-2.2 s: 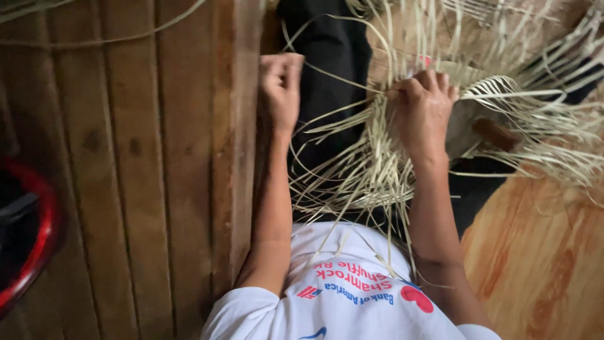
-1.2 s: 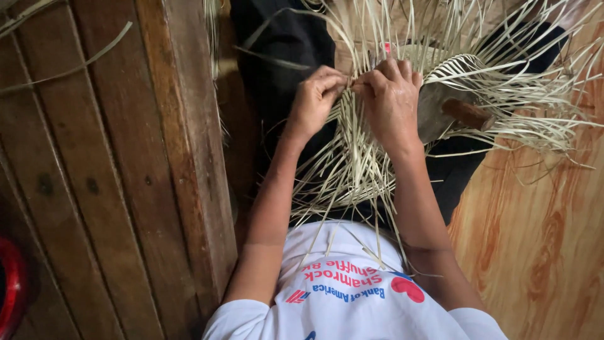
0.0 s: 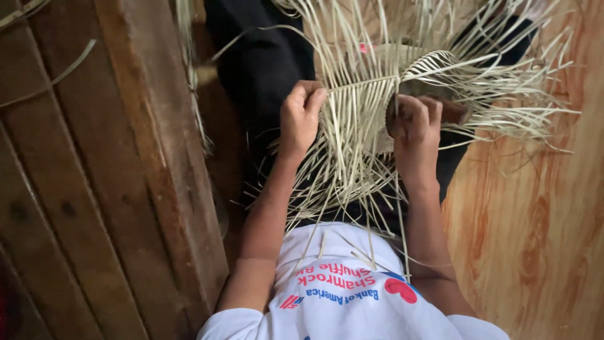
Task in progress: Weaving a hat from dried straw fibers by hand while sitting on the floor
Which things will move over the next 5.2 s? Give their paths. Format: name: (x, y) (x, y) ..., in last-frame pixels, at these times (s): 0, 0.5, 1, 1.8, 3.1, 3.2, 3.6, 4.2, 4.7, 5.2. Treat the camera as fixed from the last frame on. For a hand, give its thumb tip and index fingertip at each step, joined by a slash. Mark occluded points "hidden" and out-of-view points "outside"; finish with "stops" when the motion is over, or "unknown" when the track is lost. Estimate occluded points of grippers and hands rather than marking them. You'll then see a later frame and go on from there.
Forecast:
left hand: (324, 92)/(323, 92) (325, 92)/(325, 92) (319, 94)/(324, 91) (312, 100)/(317, 88) (329, 93)/(330, 91) (332, 95)/(331, 92) (334, 96)/(337, 93) (338, 99)/(340, 88) (342, 100)/(343, 88) (336, 91)/(338, 88)
right hand: (404, 113)/(402, 92) (377, 130)/(409, 94) (410, 60)/(409, 48) (331, 91)/(324, 81) (351, 96)/(345, 111) (343, 95)/(344, 106) (346, 91)/(341, 80) (348, 81)/(353, 74) (357, 85)/(357, 80) (357, 107)/(349, 98)

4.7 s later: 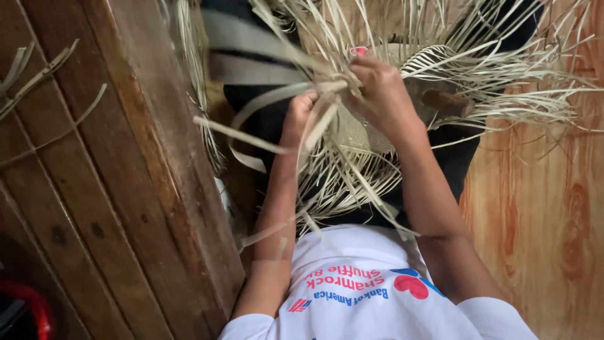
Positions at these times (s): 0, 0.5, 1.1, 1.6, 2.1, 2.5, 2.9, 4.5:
partly woven straw hat on a form: (380, 106) (378, 106) (380, 106) (382, 106) (379, 108) (398, 105) (398, 104) (377, 103)
left hand: (334, 104)/(336, 91) (330, 95)/(332, 91) (338, 96)/(337, 92) (336, 105)/(336, 109) (336, 103)/(337, 103) (342, 105)/(346, 101) (342, 102)/(331, 98) (361, 81)/(352, 82)
right hand: (347, 88)/(346, 82) (350, 109)/(339, 101) (344, 88)/(345, 85) (359, 92)/(351, 100) (361, 104)/(353, 103) (371, 97)/(365, 85) (380, 96)/(370, 101) (361, 81)/(366, 72)

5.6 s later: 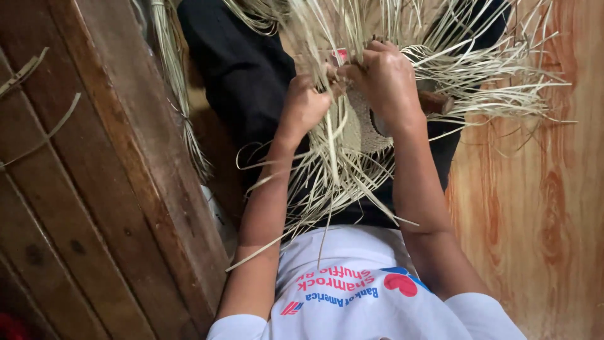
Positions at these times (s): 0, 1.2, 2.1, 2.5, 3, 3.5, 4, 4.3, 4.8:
left hand: (340, 88)/(337, 75) (336, 85)/(334, 80) (323, 85)/(310, 97) (348, 77)/(342, 85) (339, 87)/(344, 79) (343, 83)/(340, 65) (355, 85)/(354, 79) (344, 79)/(357, 61) (346, 83)/(341, 79)
right hand: (345, 72)/(351, 72) (350, 90)/(352, 73) (363, 92)/(351, 99) (357, 72)/(359, 67) (359, 79)/(360, 80) (355, 74)/(370, 69) (372, 82)/(366, 91) (372, 57)/(371, 55) (364, 104)/(363, 108)

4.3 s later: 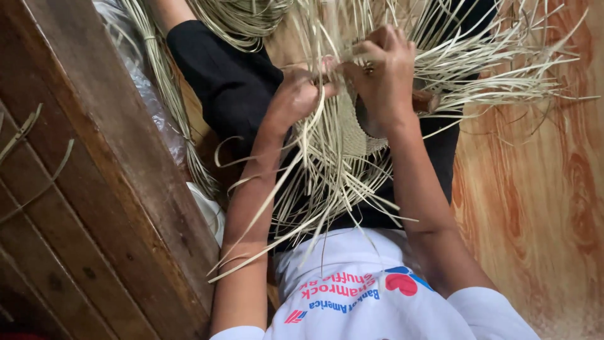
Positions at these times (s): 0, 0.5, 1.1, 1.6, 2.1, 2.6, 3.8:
left hand: (327, 85)/(337, 65) (332, 88)/(327, 84) (341, 88)/(334, 91) (332, 90)/(341, 81) (341, 81)/(315, 90) (341, 82)/(335, 84) (334, 83)/(331, 83)
right hand: (349, 60)/(347, 59) (348, 107)/(346, 111) (351, 55)/(357, 56) (343, 84)/(352, 77) (360, 77)/(363, 74) (346, 77)/(352, 70) (350, 79)/(354, 78)

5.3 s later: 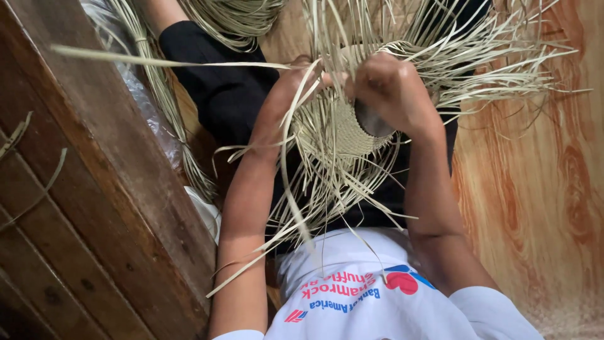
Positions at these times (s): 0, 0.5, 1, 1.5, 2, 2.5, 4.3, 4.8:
left hand: (332, 71)/(329, 83) (335, 73)/(329, 67) (329, 68)/(340, 56) (339, 80)/(340, 65) (337, 71)/(339, 67) (356, 79)/(349, 78) (335, 74)/(330, 67) (312, 47)/(328, 27)
right hand: (354, 89)/(357, 88) (345, 45)/(356, 41) (363, 60)/(364, 57) (382, 19)/(380, 22) (414, 82)/(381, 101) (383, 79)/(383, 72) unknown

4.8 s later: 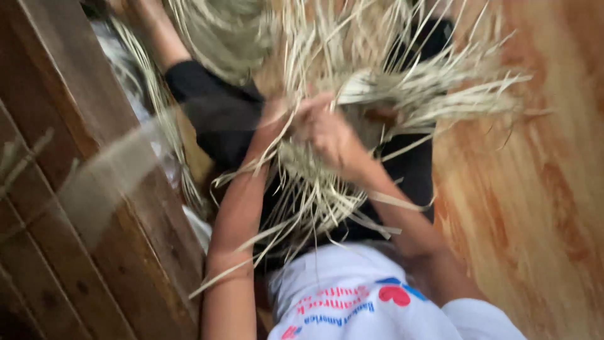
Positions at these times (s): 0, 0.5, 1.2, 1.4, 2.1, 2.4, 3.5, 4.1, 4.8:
left hand: (300, 76)/(313, 59) (317, 100)/(309, 105) (279, 95)/(289, 111) (299, 110)/(291, 118) (307, 137)/(295, 125) (316, 151)/(306, 144) (309, 154)/(303, 147) (278, 87)/(277, 96) unknown
right hand: (309, 123)/(311, 127) (319, 123)/(311, 144) (433, 156)/(411, 152) (298, 151)/(285, 125) (376, 113)/(384, 107) (377, 114)/(379, 112) (368, 119)/(383, 106) (295, 186)/(292, 149) (302, 177)/(295, 151)

